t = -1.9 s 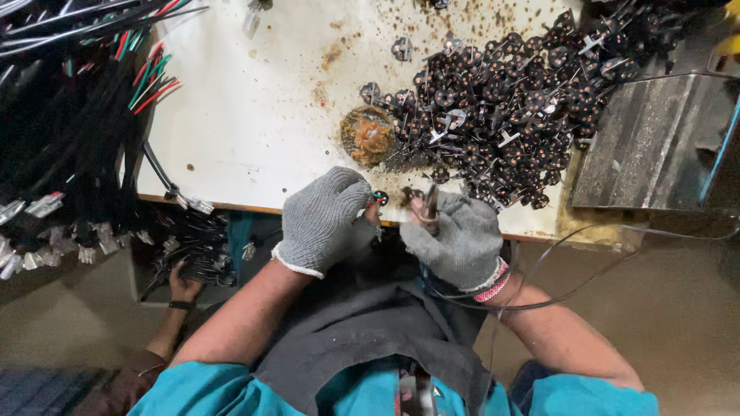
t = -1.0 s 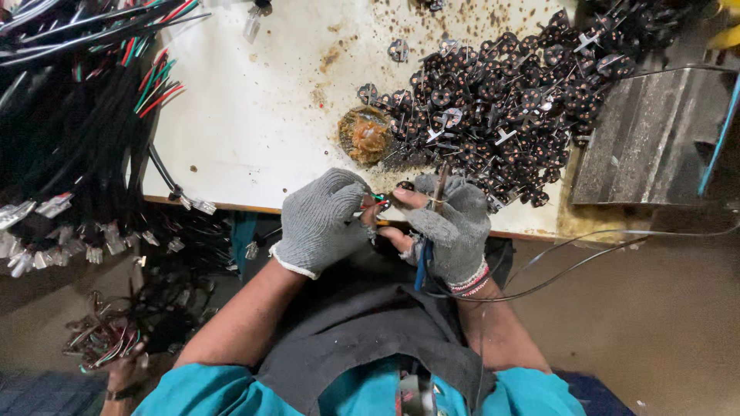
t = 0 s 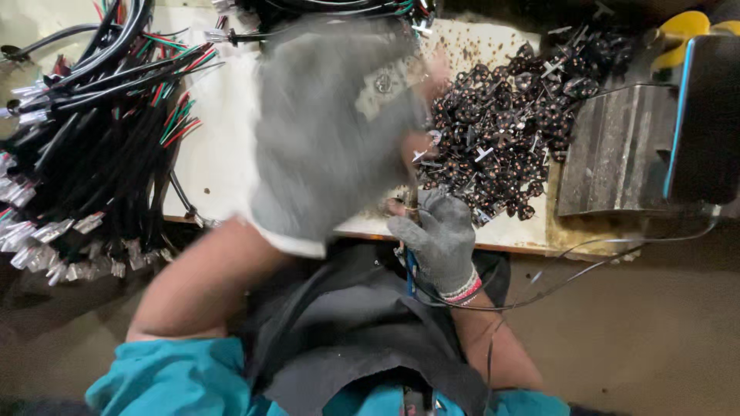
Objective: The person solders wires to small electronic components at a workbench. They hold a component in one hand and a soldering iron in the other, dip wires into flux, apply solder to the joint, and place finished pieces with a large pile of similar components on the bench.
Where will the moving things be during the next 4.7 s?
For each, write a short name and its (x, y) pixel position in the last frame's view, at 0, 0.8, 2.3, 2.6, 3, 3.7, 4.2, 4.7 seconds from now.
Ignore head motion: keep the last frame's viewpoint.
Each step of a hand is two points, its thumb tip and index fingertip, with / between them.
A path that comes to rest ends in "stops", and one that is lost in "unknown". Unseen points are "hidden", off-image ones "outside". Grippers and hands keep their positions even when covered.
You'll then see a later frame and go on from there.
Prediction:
blue-handled soldering iron: (412, 237) (426, 242) (459, 274) (455, 265) (453, 267) (453, 271) (447, 267) (452, 271)
left hand: (430, 196)/(463, 157) (182, 194)/(162, 183) (375, 266)/(385, 249) (382, 270)/(383, 260) (378, 279)/(378, 264) (377, 259)/(380, 259) (384, 267)/(382, 256) (380, 274)/(377, 245)
right hand: (402, 224)/(410, 203) (399, 221)/(402, 208) (404, 276)/(409, 272) (398, 265)/(408, 260) (398, 274)/(407, 269) (402, 268)/(408, 263) (395, 264)/(400, 258) (401, 272)/(409, 266)

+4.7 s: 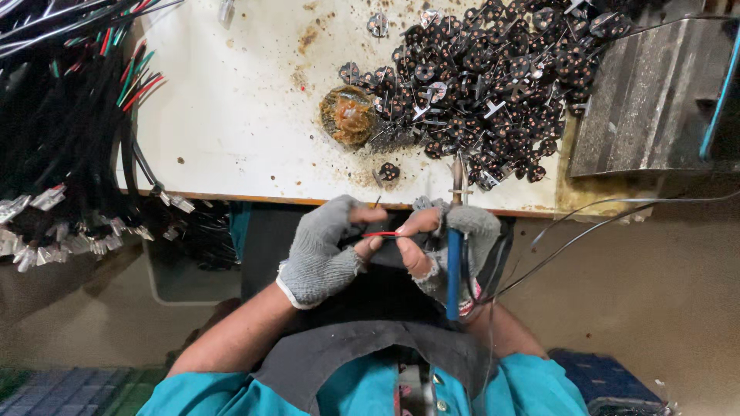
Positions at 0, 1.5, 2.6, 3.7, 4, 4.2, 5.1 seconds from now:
blue-handled soldering iron: (454, 238) (462, 220) (416, 214) (433, 249) (433, 251) (427, 255) (439, 249)
black cable with colored wire ends: (372, 233) (330, 234) (297, 166) (362, 206) (363, 207) (364, 207) (370, 203)
small round black component: (388, 172) (388, 172) (379, 189) stops
left hand: (378, 242)/(375, 213) (358, 205)/(342, 207) (334, 169)/(322, 168) (367, 210)/(359, 201) (371, 217)/(361, 202) (371, 217)/(362, 202) (373, 210)/(364, 199)
right hand: (400, 240)/(409, 234) (413, 211)/(438, 192) (381, 201)/(393, 192) (407, 241)/(404, 224) (410, 242)/(405, 228) (405, 242)/(406, 245) (421, 241)/(418, 224)

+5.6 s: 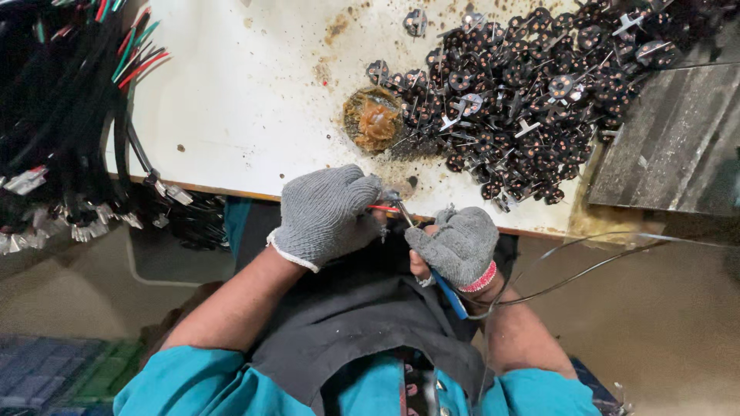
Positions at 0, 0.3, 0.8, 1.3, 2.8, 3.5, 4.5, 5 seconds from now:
blue-handled soldering iron: (430, 261) (440, 258) (444, 252) (453, 205) (445, 219) (443, 218) (445, 211) (438, 224)
black cable with colored wire ends: (378, 206) (380, 204) (378, 203) (378, 199) (377, 200) (369, 198) (309, 114) (339, 210)
small round black component: (392, 196) (392, 196) (392, 196) (392, 196) (396, 194) (382, 175) (341, 84) (385, 204)
left hand: (382, 215)/(375, 200) (383, 210)/(372, 198) (383, 210)/(372, 197) (380, 210)/(369, 195) (379, 212)/(383, 200) (383, 216)/(370, 211) (334, 122)/(316, 119) (354, 227)/(339, 215)
right hand: (407, 236)/(418, 259) (418, 245)/(417, 236) (419, 237)/(428, 225) (416, 209)/(426, 191) (394, 208)/(403, 205) (393, 212)/(401, 208) (399, 192)/(414, 191) (386, 207)/(405, 189)

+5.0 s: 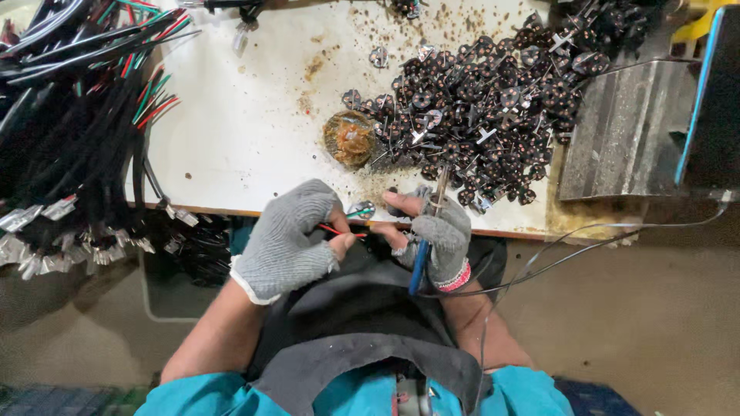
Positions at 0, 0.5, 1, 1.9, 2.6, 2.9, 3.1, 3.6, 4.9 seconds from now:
blue-handled soldering iron: (427, 235) (404, 235) (406, 232) (418, 244) (417, 268) (419, 267) (419, 265) (428, 260) (428, 265)
black cable with colored wire ends: (332, 226) (357, 246) (359, 208) (361, 203) (367, 206) stops
small round black component: (364, 209) (367, 209) (370, 208) (371, 201) (374, 205) stops
left hand: (346, 241)/(332, 231) (362, 255)/(353, 241) (362, 221)/(351, 212) (363, 209)/(355, 205) (370, 213)/(359, 210) (371, 211)/(360, 208) stops
right hand: (377, 222)/(393, 204) (381, 223)/(378, 212) (369, 223)/(378, 209) (390, 247)/(398, 208) (402, 254)/(395, 240) (404, 252)/(397, 240) (404, 256)/(401, 243) (407, 250)/(409, 231) (405, 254)/(403, 240)

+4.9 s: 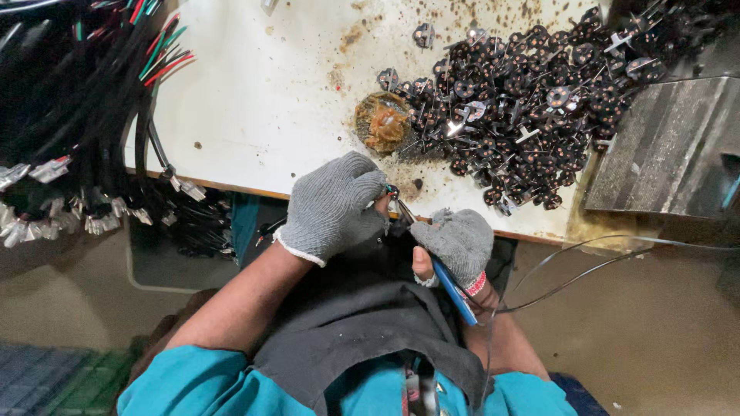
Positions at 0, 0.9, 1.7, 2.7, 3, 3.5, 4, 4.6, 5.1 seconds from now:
blue-handled soldering iron: (435, 259) (444, 267) (476, 201) (443, 228) (453, 203) (417, 224) (445, 222) (433, 223) (444, 226)
black cable with colored wire ends: (384, 192) (381, 191) (383, 188) (385, 185) (384, 187) (380, 185) (385, 182) (386, 189) (333, 212)
small round black component: hidden hidden (457, 171) (429, 184) (421, 188) (420, 190) (420, 189) (414, 191) (414, 191)
left hand: (388, 199)/(377, 191) (383, 196)/(375, 191) (385, 195)/(377, 190) (385, 191)/(378, 185) (385, 194)/(377, 188) (383, 192)/(374, 187) (389, 194)/(376, 188) (386, 202)/(377, 189) (318, 231)/(311, 216)
right hand: (412, 246)/(411, 231) (416, 251)/(415, 236) (455, 171)/(473, 166) (417, 204)/(427, 193) (426, 187)/(439, 172) (408, 222)/(400, 219) (406, 201)/(421, 191) (397, 206)/(405, 188) (399, 207)/(419, 204)

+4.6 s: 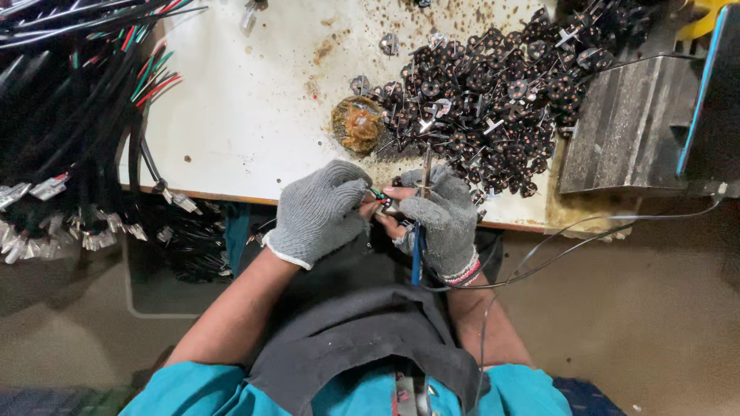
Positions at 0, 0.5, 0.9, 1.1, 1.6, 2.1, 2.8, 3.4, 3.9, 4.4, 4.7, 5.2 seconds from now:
blue-handled soldering iron: (420, 222) (429, 223) (415, 207) (416, 171) (417, 218) (413, 217) (447, 248) (451, 245) (447, 229) (445, 231) (448, 227) (433, 231)
black cable with colored wire ends: (375, 195) (326, 222) (331, 76) outside outside hidden hidden hidden hidden hidden hidden hidden
black cable with colored wire ends: hidden hidden hidden hidden (141, 118) (112, 127) (374, 238) (378, 233) (370, 222) (366, 223) (369, 225) (311, 166)
left hand: (374, 206)/(364, 194) (311, 239)/(303, 226) unknown
right hand: (385, 208)/(389, 190) (385, 208)/(404, 203) (401, 198)/(393, 182) (399, 203)/(391, 185) (398, 201)/(394, 192) (395, 201)/(390, 193) (398, 242)/(399, 233) (396, 230)/(408, 232) (396, 220)/(411, 220) (390, 221)/(394, 222) (394, 226)/(401, 224) (402, 206)/(404, 201)

